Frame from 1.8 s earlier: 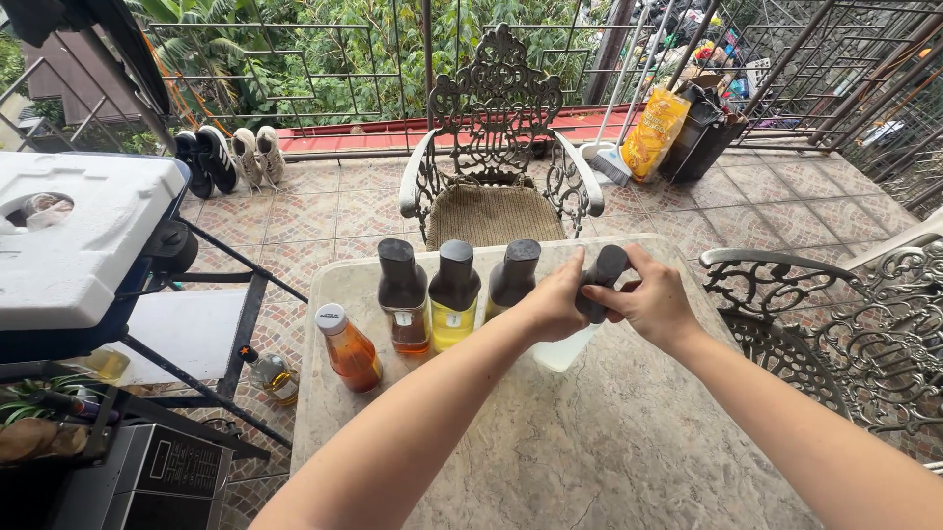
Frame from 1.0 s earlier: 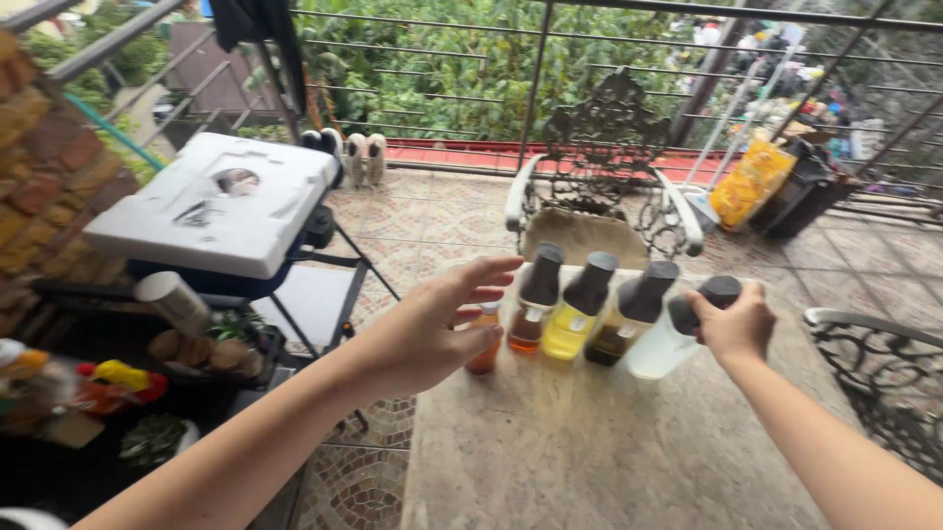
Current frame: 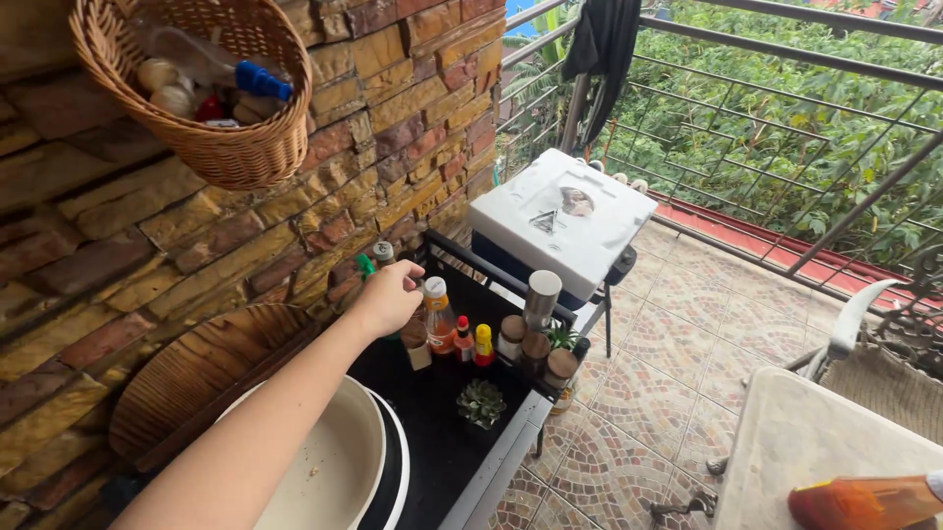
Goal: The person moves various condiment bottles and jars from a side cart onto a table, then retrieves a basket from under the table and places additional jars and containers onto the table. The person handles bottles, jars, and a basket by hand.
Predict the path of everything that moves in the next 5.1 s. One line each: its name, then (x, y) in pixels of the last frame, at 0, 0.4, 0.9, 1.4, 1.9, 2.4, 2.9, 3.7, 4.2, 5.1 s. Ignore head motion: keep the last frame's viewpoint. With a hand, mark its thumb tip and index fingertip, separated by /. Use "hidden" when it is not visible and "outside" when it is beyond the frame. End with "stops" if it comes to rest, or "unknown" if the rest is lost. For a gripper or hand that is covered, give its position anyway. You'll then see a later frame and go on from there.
tall steel and clear grinder: (539, 309) (539, 309) (539, 309) (549, 300) (542, 281) (667, 254) outside outside outside hidden
left hand: (418, 294)/(419, 272) (376, 302)/(379, 278) (377, 285)/(384, 253) (446, 273)/(451, 235) (511, 298)/(516, 267) (588, 312)/(597, 293) outside outside outside/(819, 511) (510, 335)/(518, 325)
right hand: (902, 377)/(940, 367) (525, 302)/(528, 282) (430, 277)/(437, 243) (557, 306)/(560, 274) (561, 290)/(571, 267) (709, 249)/(716, 222) outside outside outside (614, 359)/(607, 331)

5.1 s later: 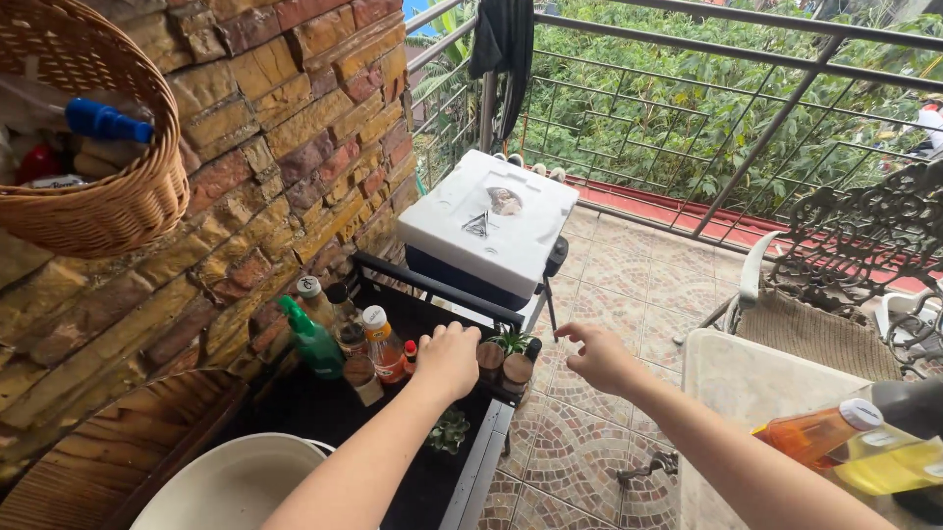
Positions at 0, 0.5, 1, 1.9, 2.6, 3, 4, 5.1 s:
slim dark purple tube: hidden (534, 361) (577, 341) (754, 394) (770, 381) stops
spiky plant in white pot: (511, 340) (516, 353) (527, 356) (510, 354) (517, 337) (512, 318) (414, 485) hidden
wood-lidded glass spice jar: (516, 374) (516, 374) (516, 374) (516, 374) (516, 374) (516, 374) hidden (534, 368)
left hand: (465, 355)/(472, 342) (503, 346)/(495, 338) (516, 354)/(503, 346) (495, 348)/(492, 347) (498, 334)/(498, 333) (495, 309)/(493, 310) (394, 465)/(401, 469) (503, 369)/(512, 344)
right hand: (571, 359)/(559, 332) (539, 367)/(536, 353) (600, 333)/(603, 326) (777, 378)/(809, 377) (614, 348)/(629, 333) (496, 413)/(529, 356) (495, 391)/(496, 355) (527, 385)/(537, 353)

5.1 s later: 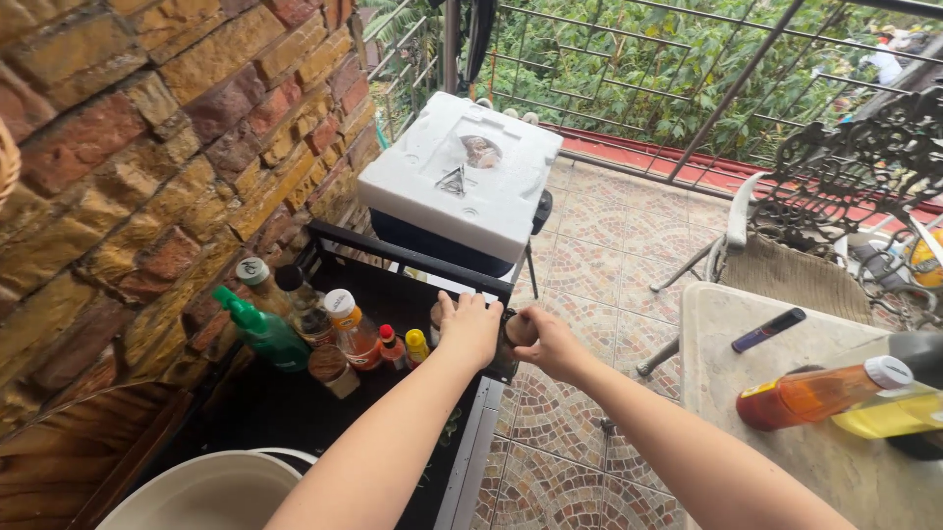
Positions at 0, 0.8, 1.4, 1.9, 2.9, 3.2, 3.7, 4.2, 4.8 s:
wood-lidded glass spice jar: (519, 334) (802, 438) (805, 412) (837, 410) stops
wood-lidded jar of red spice: (477, 339) (477, 339) (477, 339) (477, 339) (476, 333) (472, 325) (484, 321) (736, 351) (877, 445)
left hand: (484, 337)/(491, 309) (795, 469)/(764, 415) (762, 436)/(759, 387) (793, 446)/(789, 393) (446, 310)/(446, 283) (448, 323)/(448, 298) (444, 327)/(444, 299) (569, 325)/(563, 280) (776, 464)/(768, 419)
right hand: (511, 352)/(519, 316) (804, 433)/(783, 403) (793, 430)/(802, 386) (808, 433)/(833, 383) (472, 355)/(485, 306) (465, 342)/(475, 303) (475, 331)/(485, 297) (740, 367)/(737, 315) (857, 448)/(848, 407)

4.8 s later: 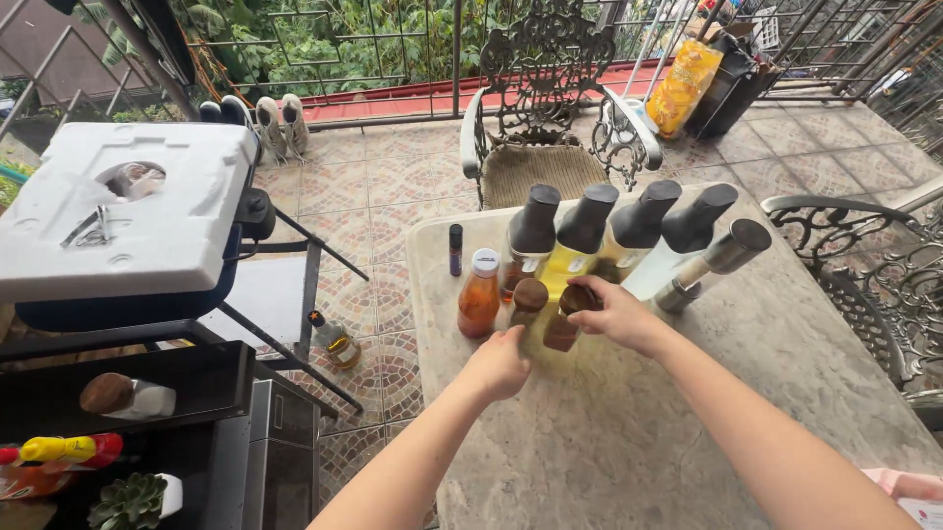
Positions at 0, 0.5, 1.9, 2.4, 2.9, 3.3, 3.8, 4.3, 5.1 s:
wood-lidded jar of white powder: (127, 397) (127, 397) (127, 397) (164, 388) (150, 381) (176, 392) (426, 362) (557, 369) (595, 302)
left hand: (524, 362)/(518, 322) (523, 363)/(516, 312) outside/(18, 373) outside (10, 416)/(20, 382) (214, 430)/(191, 371) (459, 402)/(443, 357) (565, 385)/(551, 364) (482, 394)/(473, 373)
right hand: (571, 320)/(566, 284) (555, 312)/(558, 273) (156, 388)/(140, 355) (173, 390)/(152, 352) (162, 378)/(150, 337) (210, 370)/(206, 327) (446, 338)/(436, 314) (557, 323)/(558, 324) (588, 309)/(596, 280)

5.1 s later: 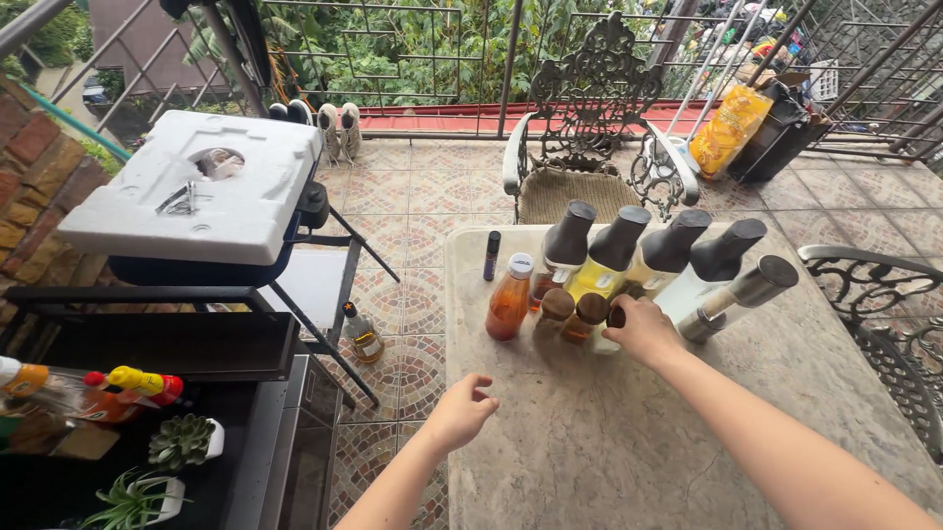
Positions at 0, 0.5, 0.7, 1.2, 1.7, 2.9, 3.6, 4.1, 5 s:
small red-capped hot sauce bottle: (112, 386) (112, 386) (112, 386) hidden hidden (274, 354) hidden hidden (488, 354)
small yellow-capped dark sauce bottle: (144, 386) (144, 386) (144, 386) (144, 386) (152, 383) (359, 321) (537, 348) (522, 340) (520, 351)
left hand: (494, 401)/(488, 380) (343, 414)/(344, 392) (240, 415)/(243, 392) (133, 398)/(129, 375) (153, 389)/(153, 369) (273, 338)/(261, 340) (501, 340)/(491, 330) (493, 335)/(489, 326) (397, 355)/(378, 308)
right hand: (606, 334)/(617, 307) (576, 307)/(590, 274) (457, 298)/(466, 281) (181, 396)/(183, 353) (163, 381)/(170, 363) (396, 276)/(392, 271) (550, 335)/(546, 323) (527, 334)/(525, 317) (551, 324)/(555, 296)

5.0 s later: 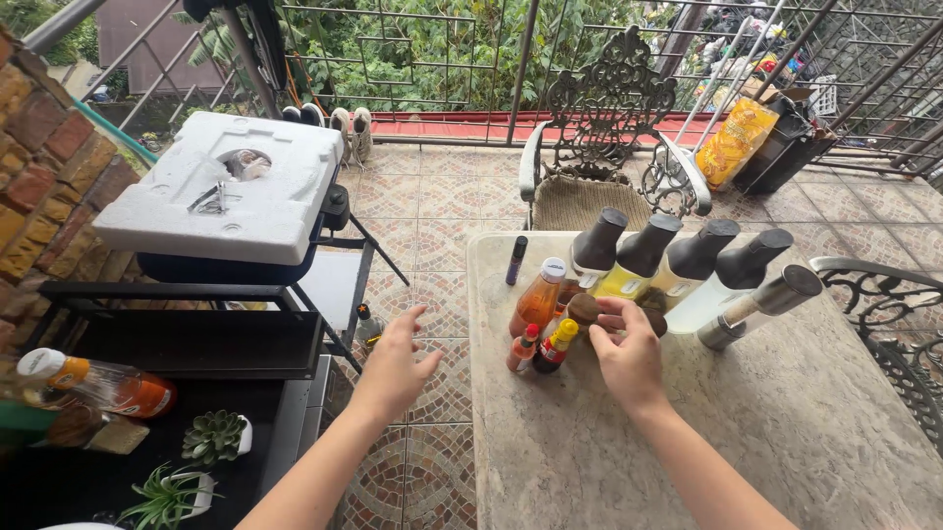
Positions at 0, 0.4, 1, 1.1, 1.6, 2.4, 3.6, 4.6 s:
white-capped bottle with orange label: (100, 384) (100, 384) (137, 375) (144, 372) (143, 374) (375, 322) (564, 377) (574, 380)
left hand: (439, 353)/(420, 306) (266, 399)/(239, 357) (102, 438)/(66, 408) (103, 438)/(66, 410) (103, 451)/(63, 426) (377, 375)/(360, 310) (538, 395)/(558, 345) (430, 369)/(434, 306)
right hand: (592, 327)/(596, 300) (437, 319)/(436, 297) (134, 390)/(154, 335) (123, 390)/(152, 335) (120, 377)/(142, 353) (384, 315)/(395, 294) (565, 382)/(563, 350) (643, 327)/(641, 304)

